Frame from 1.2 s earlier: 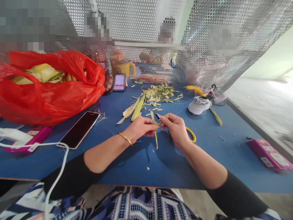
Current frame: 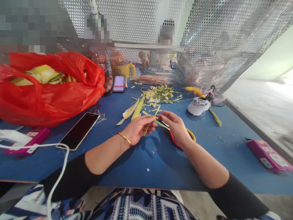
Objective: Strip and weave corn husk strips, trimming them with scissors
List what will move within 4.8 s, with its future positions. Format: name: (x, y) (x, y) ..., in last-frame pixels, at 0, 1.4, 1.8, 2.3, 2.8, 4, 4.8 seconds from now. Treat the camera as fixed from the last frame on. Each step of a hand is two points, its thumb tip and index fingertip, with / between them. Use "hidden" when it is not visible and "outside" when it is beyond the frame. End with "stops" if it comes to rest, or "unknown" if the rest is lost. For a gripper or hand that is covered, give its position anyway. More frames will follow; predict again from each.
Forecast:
woven corn husk strips: (153, 119) (154, 121) (152, 121) (154, 119) (157, 127) (159, 129) (157, 135)
left hand: (156, 117)/(157, 118) (155, 118)/(155, 120) (154, 120)/(154, 123) (156, 114)/(158, 118) (161, 127)/(160, 129) (157, 113)/(161, 125) (162, 130)/(162, 134)
right hand: (159, 116)/(158, 115) (158, 125)/(157, 130) (155, 123)/(155, 130) (157, 121)/(155, 126) (158, 119)/(160, 123) (159, 117)/(163, 123) (158, 120)/(159, 123)

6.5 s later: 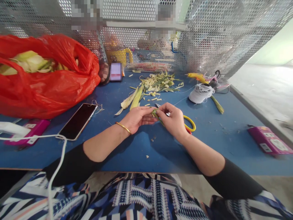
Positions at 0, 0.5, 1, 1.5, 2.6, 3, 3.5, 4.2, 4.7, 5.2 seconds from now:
woven corn husk strips: (156, 115) (151, 107) (155, 111) (155, 108) (156, 113) (158, 117) (161, 119) (153, 108) stops
left hand: (157, 110)/(158, 110) (152, 108)/(151, 106) (159, 117)/(158, 116) (157, 111)/(154, 109) (156, 117)/(158, 114) (157, 120)/(159, 117) (162, 124)/(163, 126) (159, 110)/(155, 114) stops
right hand: (158, 111)/(159, 115) (155, 112)/(150, 113) (157, 110)/(159, 115) (156, 110)/(160, 112) (156, 110)/(159, 114) (156, 110)/(158, 115) (158, 105)/(161, 111) (151, 116)/(150, 117) (149, 117)/(149, 119) (152, 115)/(152, 118)

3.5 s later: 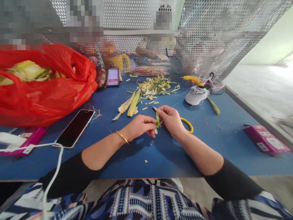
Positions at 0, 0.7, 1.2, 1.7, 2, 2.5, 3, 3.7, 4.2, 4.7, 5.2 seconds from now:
woven corn husk strips: (157, 123) (149, 112) (148, 111) (149, 111) (146, 113) (148, 110) (149, 111) (152, 119) (157, 124) (150, 110) (148, 109)
left hand: (159, 128)/(160, 129) (156, 114)/(152, 117) (154, 114)/(151, 117) (154, 114)/(151, 116) (151, 110)/(150, 113) (153, 112)/(150, 116) (155, 111)/(150, 115) (160, 121)/(153, 126) (162, 124)/(155, 131) (153, 113)/(152, 109) (152, 113)/(149, 109)
right hand: (155, 109)/(158, 115) (148, 120)/(147, 121) (146, 121)/(146, 123) (149, 119)/(149, 122) (145, 126)/(143, 127) (147, 116)/(153, 123) (151, 116)/(155, 123) (153, 110)/(157, 116) (153, 111)/(156, 117) (154, 112)/(157, 120) (148, 121)/(151, 128)

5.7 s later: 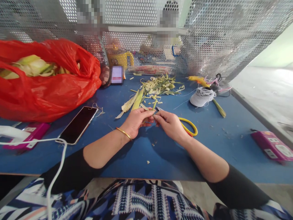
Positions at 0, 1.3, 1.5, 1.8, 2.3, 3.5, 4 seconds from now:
woven corn husk strips: (153, 109) (157, 125) (158, 125) (153, 112) stops
left hand: (155, 112)/(154, 111) (166, 124)/(155, 131) (166, 122)/(160, 129) (156, 108)/(158, 111) (161, 112)/(155, 116) (157, 110)/(157, 113) (154, 106)/(160, 107)
right hand: (154, 115)/(158, 122) (154, 116)/(157, 121) (158, 110)/(160, 118) (160, 104)/(156, 115) (157, 118)/(158, 122) stops

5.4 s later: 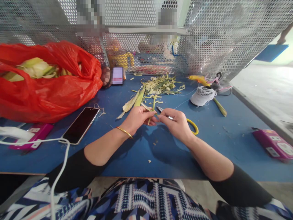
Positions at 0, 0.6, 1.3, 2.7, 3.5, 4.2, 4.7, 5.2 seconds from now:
woven corn husk strips: (152, 111) (156, 121) (159, 122) (157, 116) (156, 112) stops
tapered green corn husk leaf: (220, 108) (220, 108) (220, 108) (243, 93) (158, 116) (158, 112) (161, 115) (164, 113)
left hand: (158, 111)/(156, 116) (161, 120)/(161, 125) (164, 125)/(160, 132) (160, 124)/(161, 113) (160, 113)/(156, 117) (165, 118)/(160, 118) (161, 123)/(158, 108) (156, 123)/(165, 111)
right hand: (159, 116)/(164, 124) (157, 113)/(162, 119) (158, 114)/(158, 119) (235, 97)/(225, 99) (157, 119)/(159, 121) (160, 115)/(162, 120) (158, 118)/(163, 119) (163, 114)/(164, 118)

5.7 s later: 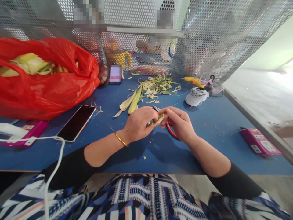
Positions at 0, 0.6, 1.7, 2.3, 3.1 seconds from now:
tapered green corn husk leaf: (158, 120) (155, 129) (154, 133) stops
left hand: (160, 121)/(155, 124) (161, 120)/(156, 117) (161, 117)/(154, 119) (159, 118)/(156, 120) (159, 119)/(156, 122)
right hand: (165, 110)/(159, 117) (156, 121)/(159, 121) (155, 118)/(159, 118) (154, 119)/(159, 120) (154, 120)/(160, 122)

